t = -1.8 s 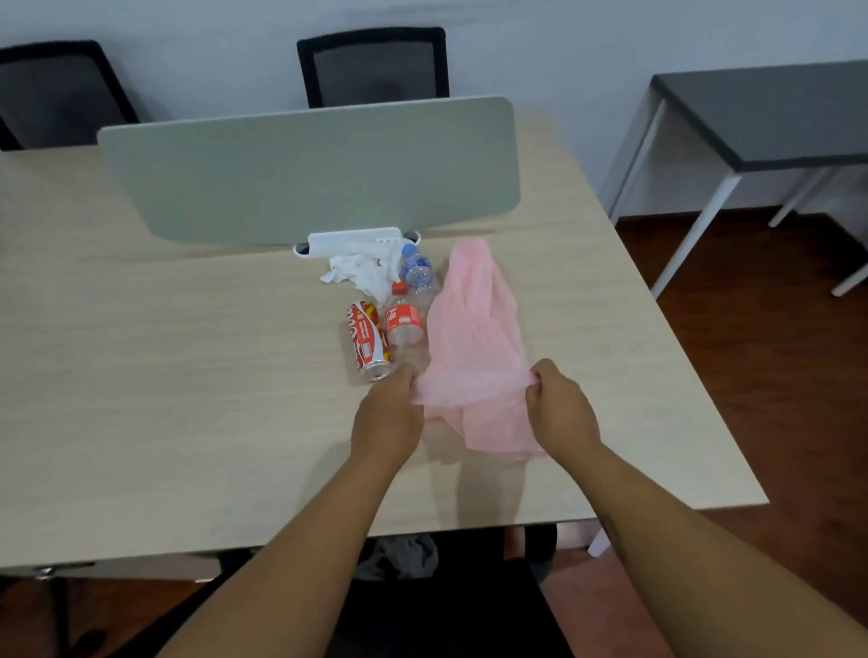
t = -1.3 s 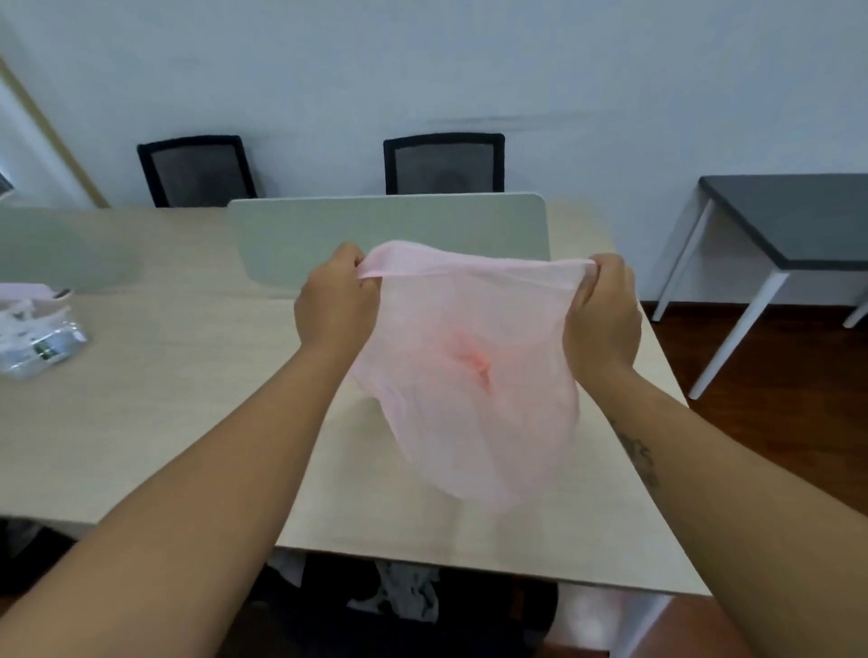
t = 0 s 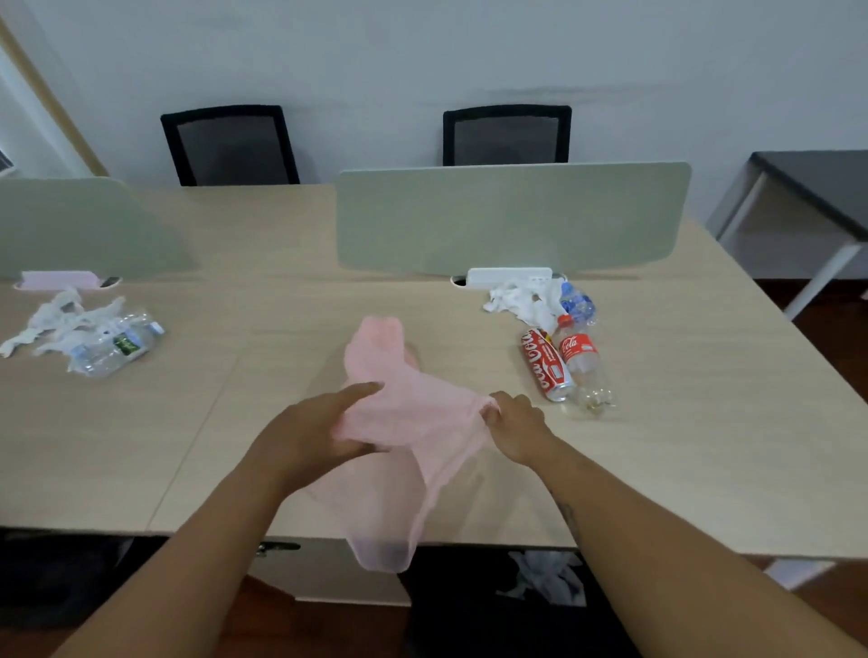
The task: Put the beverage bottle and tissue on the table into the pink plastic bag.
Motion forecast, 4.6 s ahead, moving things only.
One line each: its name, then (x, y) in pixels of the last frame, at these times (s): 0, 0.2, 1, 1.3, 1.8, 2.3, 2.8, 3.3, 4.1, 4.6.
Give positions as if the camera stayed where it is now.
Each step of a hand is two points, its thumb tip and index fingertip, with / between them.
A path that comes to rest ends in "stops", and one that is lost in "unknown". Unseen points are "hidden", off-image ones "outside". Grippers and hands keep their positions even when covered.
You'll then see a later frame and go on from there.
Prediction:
pink plastic bag: (400, 431) (415, 409) (427, 348) (408, 319) (380, 330) (422, 342) (415, 341) (379, 311) (389, 310) (414, 316)
red Coca-Cola can: (545, 364) (545, 364) (544, 376) (446, 383) (394, 382) stops
clear Coca-Cola bottle with red label: (582, 361) (582, 361) (582, 361) (582, 361) (582, 361) (583, 357) (511, 357) (394, 370) (381, 387) (381, 387)
left hand: (391, 453)/(384, 383) (408, 387)/(400, 377) (409, 309)/(406, 317) (402, 276)/(391, 290) (360, 317)/(355, 333) (420, 303)/(430, 305) (395, 280)/(391, 294) (357, 288)/(355, 299) (416, 287)/(412, 298) (412, 280)/(406, 291)
right hand: (485, 405)/(493, 402) (484, 378)/(510, 372) (524, 387)/(552, 381) (427, 406)/(444, 363) (404, 383)/(416, 375) (578, 394)/(612, 369) (507, 407)/(534, 370) (377, 379)/(411, 342) (570, 334)/(595, 307) (565, 338)/(591, 320)

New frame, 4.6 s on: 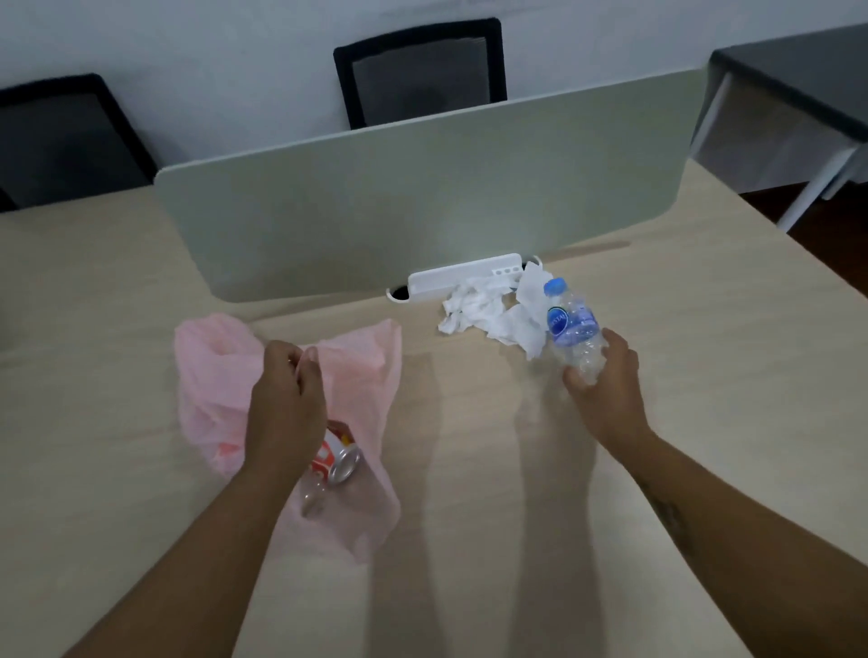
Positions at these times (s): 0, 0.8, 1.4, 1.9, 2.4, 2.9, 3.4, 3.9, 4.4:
pink plastic bag: (325, 407) (244, 433) (284, 381) (284, 372) (259, 381) (110, 494) (130, 566) (177, 591) (186, 558)
small water bottle with blue label: (575, 330) (288, 445) (288, 445) (288, 445) (288, 445) hidden hidden hidden hidden
crumpled white tissues: (498, 311) (498, 311) (497, 301) (509, 329) (364, 402) (216, 469) (236, 601) stops
left hand: (307, 348)/(304, 366) (210, 408)/(213, 426) (320, 366)/(317, 378) (318, 360)/(316, 374) (231, 357)/(233, 372) (28, 493)/(42, 508) (108, 616)/(109, 623) outside outside
right hand: (565, 370)/(596, 334) (390, 405)/(415, 383) (444, 317)/(487, 270) (509, 335)/(507, 328) (380, 396)/(375, 393) (168, 511)/(226, 430) outside/(329, 617) outside outside

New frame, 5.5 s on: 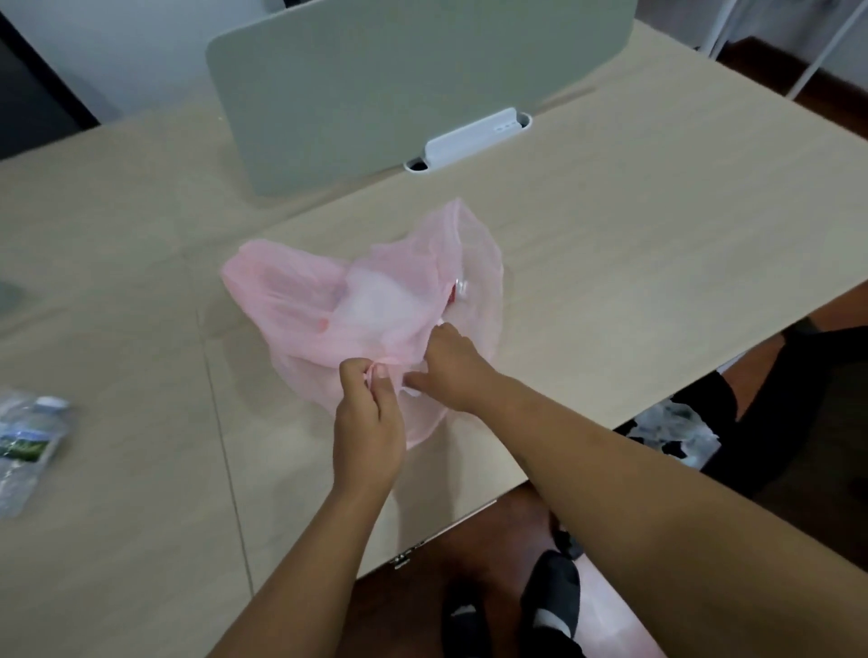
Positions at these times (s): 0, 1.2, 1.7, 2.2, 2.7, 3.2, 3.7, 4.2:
pink plastic bag: (373, 312) (542, 302) (532, 303) (523, 303) (434, 312) (386, 307) (359, 334) (386, 330)
crumpled white tissues: (382, 312) hidden hidden hidden hidden hidden (397, 389) (397, 389)
crumpled white tissue wad: (674, 433) (694, 416) (692, 422) (690, 428) (774, 416) (506, 293) (333, 350) (397, 345)
flat white tissue piece: hidden (584, 323) (576, 324) (569, 325) (573, 338) (573, 338) (573, 338) (566, 326)
left hand: (378, 366)/(380, 373) (584, 308)/(574, 310) unknown
right hand: (397, 374)/(399, 339) (649, 403)/(698, 399) unknown

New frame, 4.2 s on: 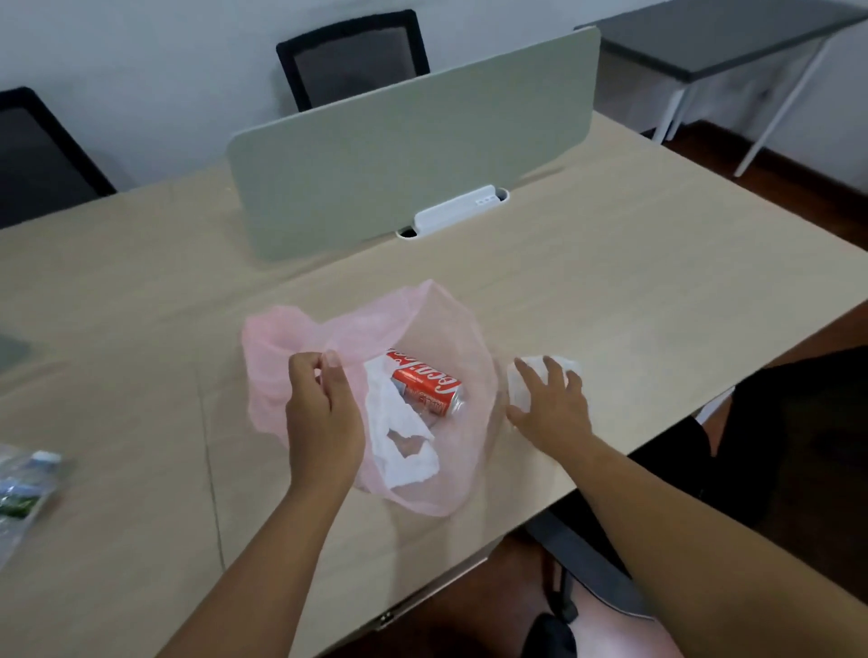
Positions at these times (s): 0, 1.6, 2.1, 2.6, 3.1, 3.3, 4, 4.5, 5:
pink plastic bag: (377, 387) (472, 343) (469, 348) (466, 352) (419, 365) (403, 388) (309, 401) (243, 296) (447, 304)
red Coca-Cola can: (426, 384) (426, 384) (426, 384) (426, 384) (426, 384) (429, 389) (442, 414) (316, 303) (396, 338)
small white tissue scraps: hidden (680, 494) (669, 478) (658, 463) (641, 377) (467, 371) hidden hidden hidden
left hand: (326, 353)/(332, 369) (508, 374)/(502, 376) unknown
right hand: (508, 407)/(521, 365) (628, 483)/(656, 466) unknown

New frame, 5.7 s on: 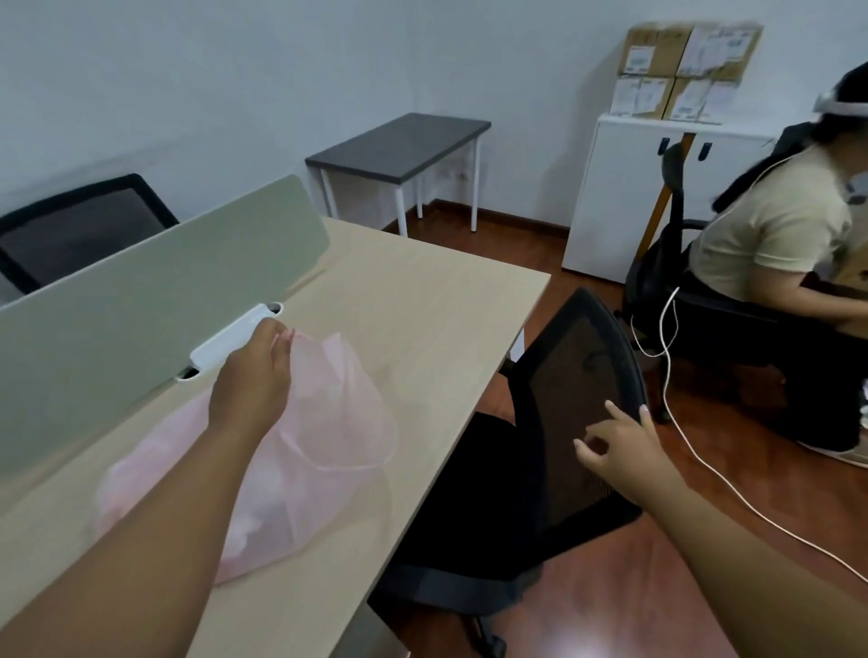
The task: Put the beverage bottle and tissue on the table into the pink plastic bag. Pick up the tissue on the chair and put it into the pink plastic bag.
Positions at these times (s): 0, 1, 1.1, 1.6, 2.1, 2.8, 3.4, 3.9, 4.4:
pink plastic bag: (292, 454) (255, 465) (249, 466) (138, 522) outside outside outside outside outside
black mesh office chair: (556, 448) (514, 424) (511, 418) (413, 553) hidden hidden hidden hidden hidden
left hand: (286, 332)/(282, 351) (225, 353)/(223, 369) (213, 353)/(209, 367) outside outside outside outside outside outside
right hand: (576, 442)/(591, 461) (426, 472)/(458, 484) (412, 473)/(445, 481) (184, 417)/(181, 413) outside outside outside outside outside

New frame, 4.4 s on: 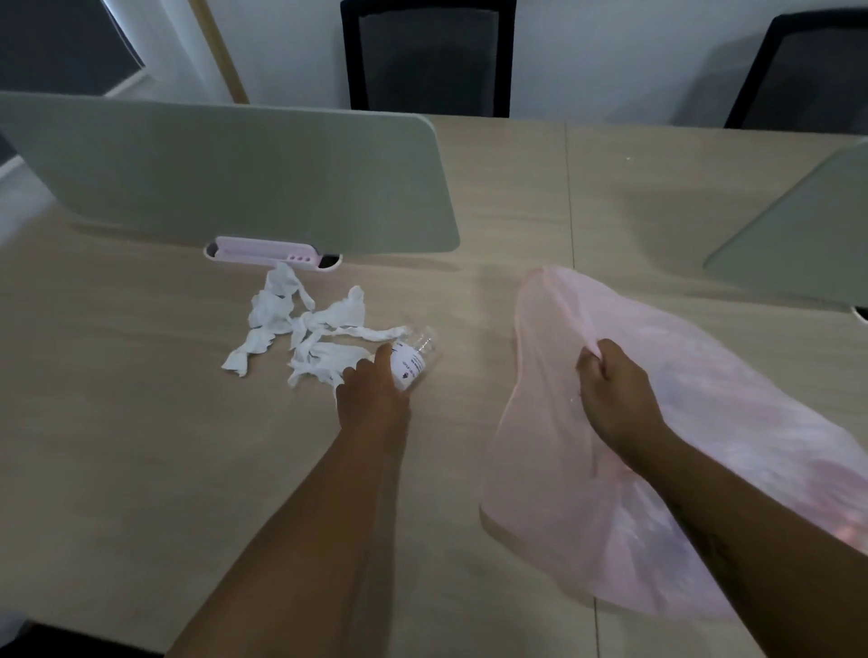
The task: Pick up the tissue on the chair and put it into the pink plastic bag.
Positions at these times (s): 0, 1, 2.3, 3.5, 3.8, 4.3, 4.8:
pink plastic bag: (658, 448) (564, 417) (635, 427) (473, 346) (496, 371) (623, 433) (695, 459)
torn white tissues: (332, 339) (348, 349) (547, 379) hidden hidden hidden hidden
twisted white tissue strip: (269, 312) (269, 312) (269, 312) (313, 290) (339, 313) (423, 361) (570, 446)
left hand: (409, 389)/(386, 345) (383, 384)/(328, 316) (529, 324)/(533, 331) (326, 297)/(312, 300) (341, 322)/(335, 337) (560, 317)/(556, 315) (659, 346)/(643, 360)
right hand: (590, 349)/(585, 371) (472, 325)/(472, 346) (610, 314)/(588, 326) (451, 307)/(439, 322) (473, 303)/(463, 315) (682, 360)/(674, 365) outside/(862, 387)

